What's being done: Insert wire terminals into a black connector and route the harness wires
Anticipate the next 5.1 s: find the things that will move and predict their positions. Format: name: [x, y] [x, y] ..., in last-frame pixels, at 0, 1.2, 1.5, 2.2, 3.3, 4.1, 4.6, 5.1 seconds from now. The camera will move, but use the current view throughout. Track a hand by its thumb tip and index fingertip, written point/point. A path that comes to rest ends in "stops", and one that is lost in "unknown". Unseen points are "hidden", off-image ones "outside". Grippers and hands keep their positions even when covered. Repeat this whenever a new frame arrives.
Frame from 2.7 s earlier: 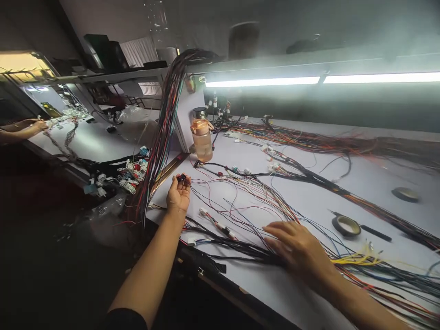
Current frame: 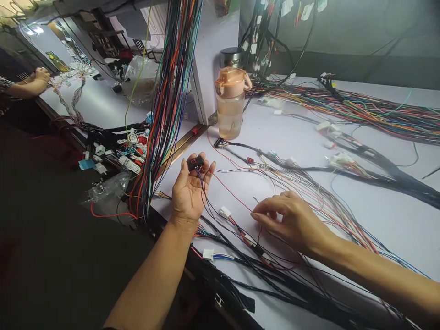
black connector housing with wires: [195, 162] [199, 164] [199, 163] [202, 165] [204, 166] [204, 166] [206, 165] [208, 168]
thin red wire: [246, 208] [227, 177] [225, 177] [226, 174] [225, 173] [223, 173] [219, 172] [218, 171]
left hand: [184, 161]/[194, 158] [187, 160]/[198, 157] [187, 160]/[199, 157] [189, 160]/[200, 157] [192, 161]/[202, 158] [194, 161]/[203, 160] [194, 161]/[204, 161] [196, 161]/[207, 163]
right hand: [254, 214]/[255, 219] [230, 179]/[228, 182] [229, 179]/[227, 182] [233, 178]/[228, 180] [232, 175]/[228, 177] [229, 177]/[225, 181] [226, 176]/[223, 184] [222, 171]/[222, 179]

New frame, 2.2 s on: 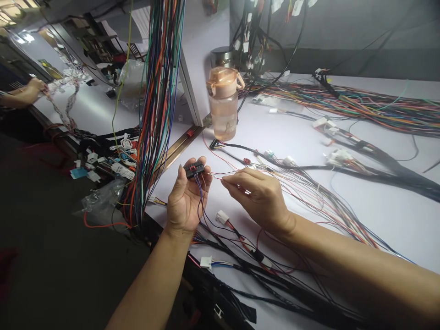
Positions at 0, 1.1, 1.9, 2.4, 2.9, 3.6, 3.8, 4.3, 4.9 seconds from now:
black connector housing with wires: [195, 170] [197, 170] [198, 171] [200, 170] [202, 172] [205, 174] [207, 175] [204, 173] [203, 173]
left hand: [182, 166]/[193, 162] [185, 166]/[195, 163] [187, 166]/[196, 165] [187, 166]/[198, 166] [189, 166]/[200, 167] [196, 171]/[202, 168] [198, 172]/[203, 169] [192, 167]/[201, 168] [189, 165]/[203, 169]
right hand: [228, 182]/[223, 185] [226, 179]/[223, 181] [223, 182]/[220, 186] [220, 180]/[218, 188] [216, 176]/[217, 183] [216, 176]/[216, 183] [216, 176]/[216, 181] [220, 180]/[219, 189] [222, 180]/[222, 194]

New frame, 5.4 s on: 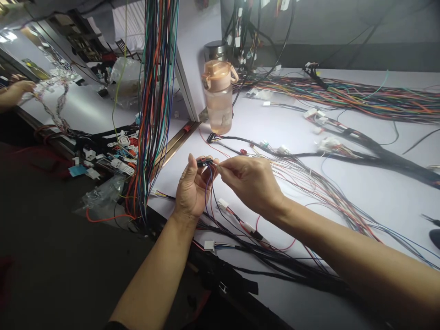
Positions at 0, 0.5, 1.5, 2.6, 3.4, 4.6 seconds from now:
black connector housing with wires: [204, 162] [212, 164] [208, 162] [215, 164] [220, 165] [197, 160]
thin red wire: [217, 165] [220, 165] [224, 165] [225, 165] [226, 166] [221, 174]
left hand: [190, 155]/[203, 158] [203, 160]/[209, 159] [198, 156]/[204, 158] [207, 160]/[214, 160] [214, 165]/[215, 162] [186, 155]/[194, 157]
right hand: [221, 166]/[222, 179] [224, 166]/[220, 170] [229, 167]/[226, 174] [230, 167]/[231, 182] [229, 167]/[227, 177] [226, 182]/[227, 188]

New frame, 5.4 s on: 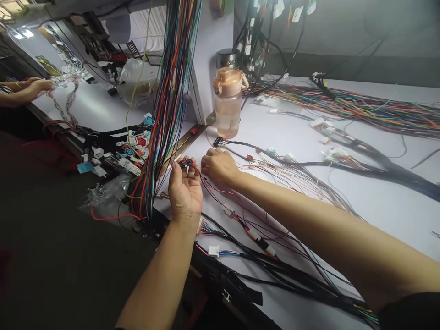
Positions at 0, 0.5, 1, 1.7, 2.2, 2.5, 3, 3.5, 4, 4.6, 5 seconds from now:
black connector housing with wires: [186, 165] [194, 162] [195, 163] [200, 164] [206, 166] [205, 165] [208, 165] [211, 166] stops
thin red wire: [214, 188] [226, 191] [222, 197] [221, 201] [221, 203] [222, 199] hidden hidden hidden hidden hidden
thin brownish wire with terminal: [203, 167] [225, 169] [224, 180] [228, 175] [228, 174] [231, 172] [224, 172] [221, 170] [223, 170] [224, 172] [224, 174]
left hand: [174, 162]/[181, 161] [181, 158]/[193, 160] [181, 158]/[193, 158] [187, 158]/[199, 159] [192, 157]/[204, 160] [191, 157]/[204, 160] [196, 158]/[206, 161] [200, 161]/[209, 162] [204, 164]/[210, 162] [202, 161]/[208, 161] [199, 158]/[209, 162]
right hand: [203, 167]/[204, 166] [229, 172]/[230, 175] [229, 183]/[229, 187] [233, 179]/[231, 185] [234, 178]/[229, 179] [238, 176]/[232, 179] [229, 173]/[227, 181] [224, 169]/[226, 178] [227, 172]/[225, 173] [231, 173]/[228, 179] [232, 173]/[227, 181]

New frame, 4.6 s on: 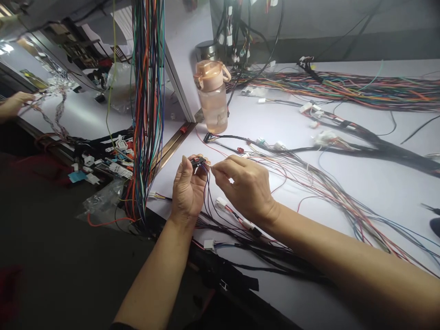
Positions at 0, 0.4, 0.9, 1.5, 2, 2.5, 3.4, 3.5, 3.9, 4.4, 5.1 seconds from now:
black connector housing with wires: [197, 162] [198, 163] [199, 163] [200, 164] [201, 165] [206, 166] [209, 165] [209, 165] [209, 164] [204, 162] [184, 161]
left hand: [187, 158]/[194, 158] [184, 156]/[195, 159] [186, 157]/[197, 159] [188, 158]/[198, 159] [189, 160]/[199, 159] [197, 163]/[203, 162] [201, 162]/[204, 161] [200, 161]/[205, 160] [201, 161]/[205, 160] [197, 159]/[200, 157] [173, 154]/[180, 155]
right hand: [216, 167]/[215, 174] [217, 167]/[215, 176] [218, 167]/[216, 177] [218, 169]/[215, 171] [219, 168]/[217, 176] [217, 165]/[216, 173] [219, 167]/[217, 171] [219, 167]/[216, 171] [219, 167]/[217, 170] [213, 168]/[218, 161] [240, 203]/[231, 200]

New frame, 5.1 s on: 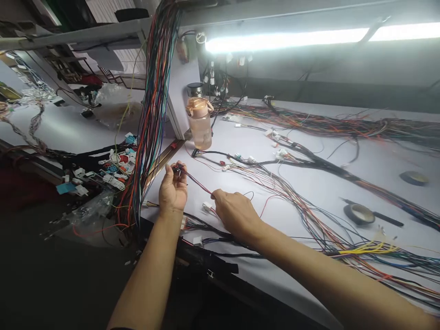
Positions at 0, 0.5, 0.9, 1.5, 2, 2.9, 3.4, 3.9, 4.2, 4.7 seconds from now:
black connector housing with wires: [177, 171] [178, 166] [176, 168] [177, 166] [178, 164] [180, 160] [178, 160] stops
thin red wire: [201, 186] [210, 189] [211, 191] [223, 186] [221, 185] [215, 185] [220, 181] [215, 176] [212, 175] [208, 173]
left hand: [169, 165]/[174, 166] [167, 159]/[174, 159] [168, 165]/[173, 162] [169, 165]/[173, 162] [170, 163]/[175, 160] [171, 160]/[177, 156] [169, 160]/[175, 156] stops
right hand: [223, 203]/[216, 201] [239, 214]/[234, 215] [247, 218]/[241, 221] [218, 155]/[216, 153] [216, 153]/[214, 156] [218, 159]/[215, 162] [216, 150]/[215, 155] [253, 136]/[255, 146] [336, 193]/[353, 215] [358, 291]/[347, 280]

